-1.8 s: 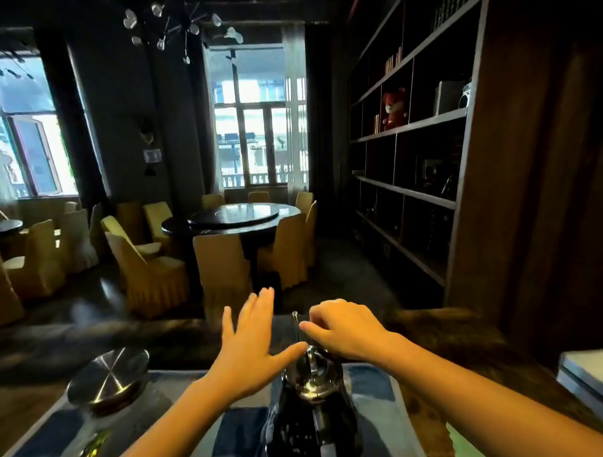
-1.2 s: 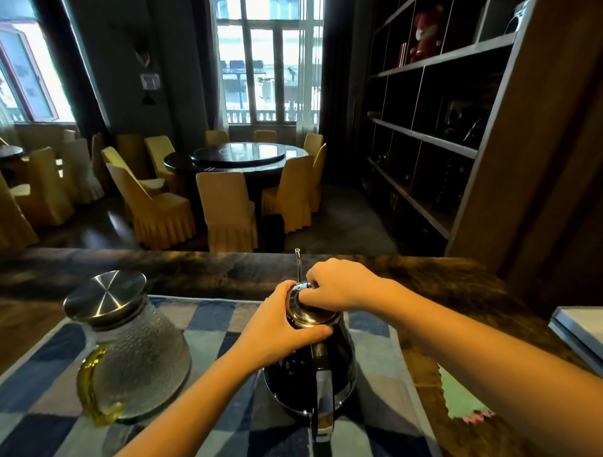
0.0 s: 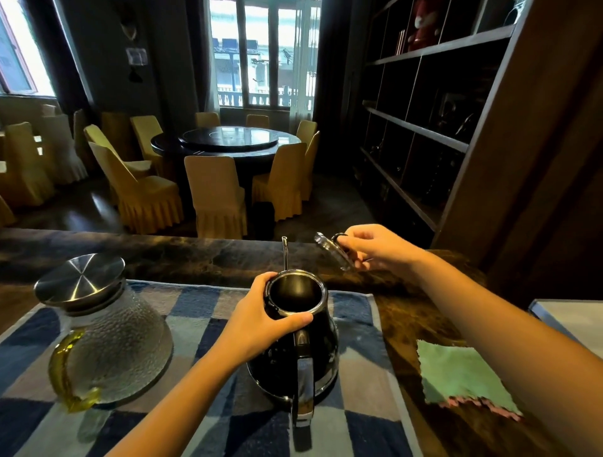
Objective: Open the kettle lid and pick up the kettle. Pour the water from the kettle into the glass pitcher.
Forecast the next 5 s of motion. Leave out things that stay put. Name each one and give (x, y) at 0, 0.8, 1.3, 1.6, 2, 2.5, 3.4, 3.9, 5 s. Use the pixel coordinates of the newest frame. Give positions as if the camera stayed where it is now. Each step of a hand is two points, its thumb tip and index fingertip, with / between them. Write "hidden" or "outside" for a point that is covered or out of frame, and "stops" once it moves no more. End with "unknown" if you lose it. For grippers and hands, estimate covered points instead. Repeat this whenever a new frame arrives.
round metal kettle lid: (334, 252) (387, 306) (388, 307) (389, 308) stops
glass pitcher with yellow handle: (106, 335) (106, 335) (106, 335) (106, 335) (106, 335) (106, 335) (81, 337) (78, 363) (209, 257)
left hand: (311, 317)/(287, 272) (309, 317)/(288, 270) (304, 315)/(287, 270) (305, 314)/(280, 260) (296, 287)/(257, 221) (168, 299)/(128, 223) (67, 343)/(68, 303) (62, 377)/(61, 318) (165, 244)/(181, 202)
right hand: (335, 239)/(342, 252) (383, 296)/(392, 305) (394, 289)/(400, 287) (357, 274)/(360, 251) (315, 268)/(317, 221) (189, 309)/(193, 237) (68, 347)/(38, 375) (107, 338)/(94, 382) (229, 187)/(256, 215)

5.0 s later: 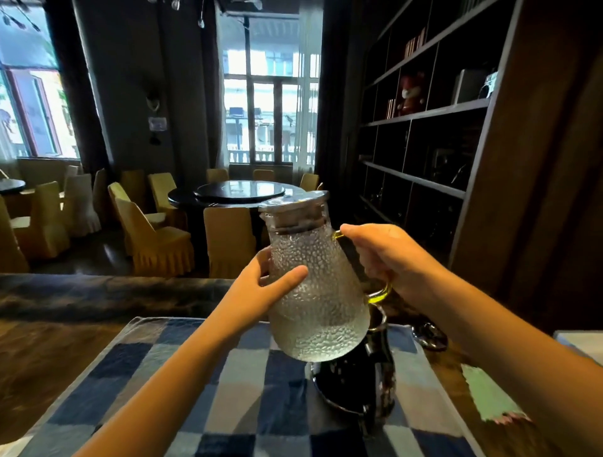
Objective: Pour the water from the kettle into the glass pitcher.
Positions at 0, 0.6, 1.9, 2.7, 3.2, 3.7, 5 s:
glass pitcher with yellow handle: (313, 281) (421, 278) (427, 298) (419, 291) stops
left hand: (301, 267)/(289, 241) (420, 274)/(383, 258) (423, 281)/(409, 285) (414, 281)/(409, 285) (411, 278)/(417, 283) (422, 278)/(410, 282) (421, 279)/(400, 292)
right hand: (339, 228)/(367, 245) (418, 215)/(440, 235) (387, 250)/(399, 243) (376, 254)/(394, 242) (373, 252)/(391, 239) (372, 254)/(390, 242) (367, 254)/(383, 241)

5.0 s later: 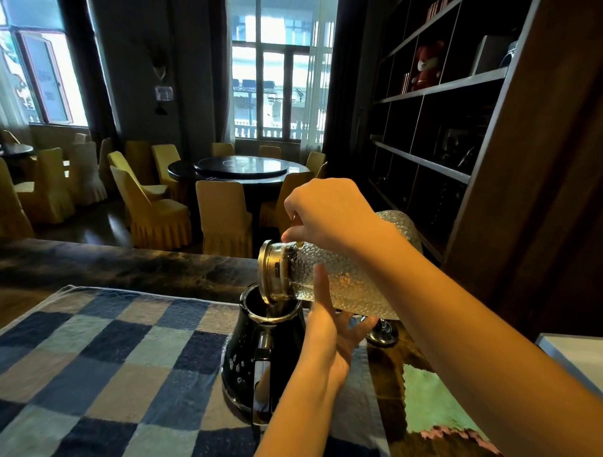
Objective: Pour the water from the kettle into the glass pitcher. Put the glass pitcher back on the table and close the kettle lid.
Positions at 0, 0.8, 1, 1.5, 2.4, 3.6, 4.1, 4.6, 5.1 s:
glass pitcher with yellow handle: (341, 273) (341, 274) (341, 274) (337, 275) (350, 296) (324, 215) (125, 258) (100, 295) (103, 316)
left hand: (326, 263)/(326, 277) (323, 265)/(325, 276) (322, 264)/(323, 278) (320, 267)/(320, 281) (324, 279)/(341, 287) (307, 195)/(305, 177) (92, 223)/(127, 215) (81, 268)/(106, 249) (84, 305)/(103, 276)
right hand: (273, 228)/(295, 214) (272, 232)/(290, 216) (270, 233)/(289, 217) (269, 235)/(285, 216) (291, 237)/(320, 231) (351, 126)/(338, 177) (67, 199)/(42, 216) (53, 272)/(40, 276) (28, 329)/(28, 321)

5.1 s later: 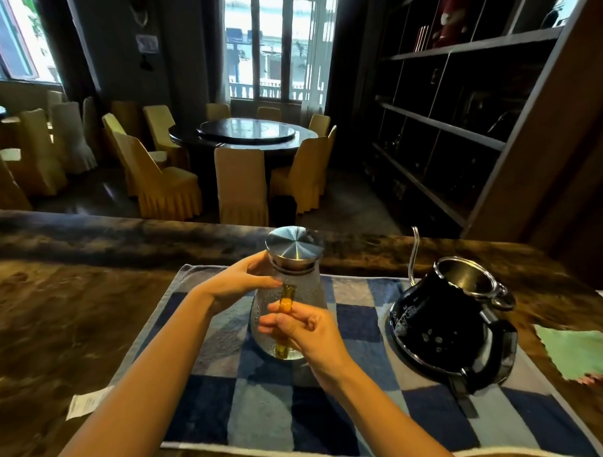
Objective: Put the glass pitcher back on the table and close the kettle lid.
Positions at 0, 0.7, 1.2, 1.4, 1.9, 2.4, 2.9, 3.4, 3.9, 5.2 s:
round metal kettle lid: (499, 299) (499, 299) (499, 299) (498, 298) (495, 295) (485, 291) (473, 244) (473, 273) (472, 277) (477, 277)
left hand: (281, 287)/(291, 258) (288, 299)/(256, 256) (446, 281)/(384, 214) (487, 298)/(434, 232) (507, 296)/(444, 249) (485, 291)/(454, 272) (490, 291)/(456, 265) (488, 292)/(450, 266) (484, 289)/(433, 260) (487, 288)/(437, 259)
right hand: (273, 313)/(266, 306) (288, 330)/(282, 322) (427, 272)/(416, 219) (480, 261)/(469, 217) (497, 287)/(491, 271) (489, 284)/(487, 277) (481, 240)/(470, 234) (470, 269)/(455, 256) (466, 268)/(454, 256) (469, 274)/(453, 256)

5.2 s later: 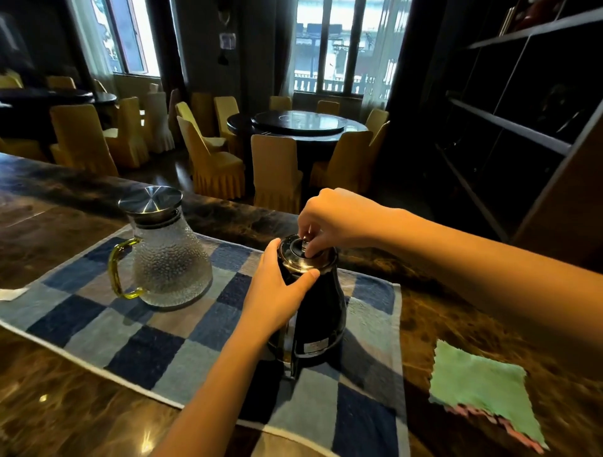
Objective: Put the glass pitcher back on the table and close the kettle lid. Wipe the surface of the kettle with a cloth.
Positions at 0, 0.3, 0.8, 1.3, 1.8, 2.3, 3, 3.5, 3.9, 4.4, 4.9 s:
round metal kettle lid: (306, 253) (308, 253) (306, 252) (318, 246) stops
green and pink cloth: (482, 391) (482, 391) (482, 391) (488, 393) (491, 339) (432, 293) (359, 279) (349, 283) (344, 281) (339, 281) (352, 280)
left hand: (316, 268)/(283, 232) (324, 273)/(300, 241) (317, 272)/(296, 238) (348, 252)/(325, 222) (335, 270)/(330, 235) (325, 233)/(326, 232) (324, 227)/(325, 233) (321, 225)/(324, 235) (322, 224)/(326, 236) (328, 243)/(325, 226) (330, 248)/(313, 213)
right hand: (299, 249)/(300, 232) (307, 249)/(299, 226) (309, 251)/(302, 217) (459, 361)/(456, 331) (491, 328)/(453, 305) (414, 284)/(413, 269) (336, 263)/(329, 256) (338, 254)/(326, 238) (335, 256)/(326, 238) (331, 250)/(321, 237) (335, 238)/(309, 234)

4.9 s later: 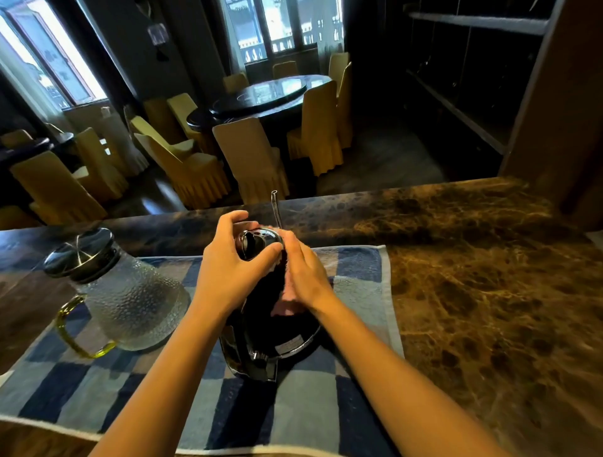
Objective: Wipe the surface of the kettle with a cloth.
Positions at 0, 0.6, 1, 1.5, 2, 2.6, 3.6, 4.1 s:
green and pink cloth: (287, 287) (303, 286) (286, 268) (284, 283) (282, 288) (298, 303) (304, 310) (296, 307)
left hand: (279, 243)/(251, 210) (279, 241)/(262, 220) (278, 240)/(258, 220) stops
right hand: (285, 228)/(262, 230) (298, 234)/(272, 246) (287, 217)/(261, 225) (287, 233)/(263, 228) (288, 243)/(270, 223) (313, 270)/(302, 250) (313, 275)/(302, 267) (303, 268)/(298, 246)

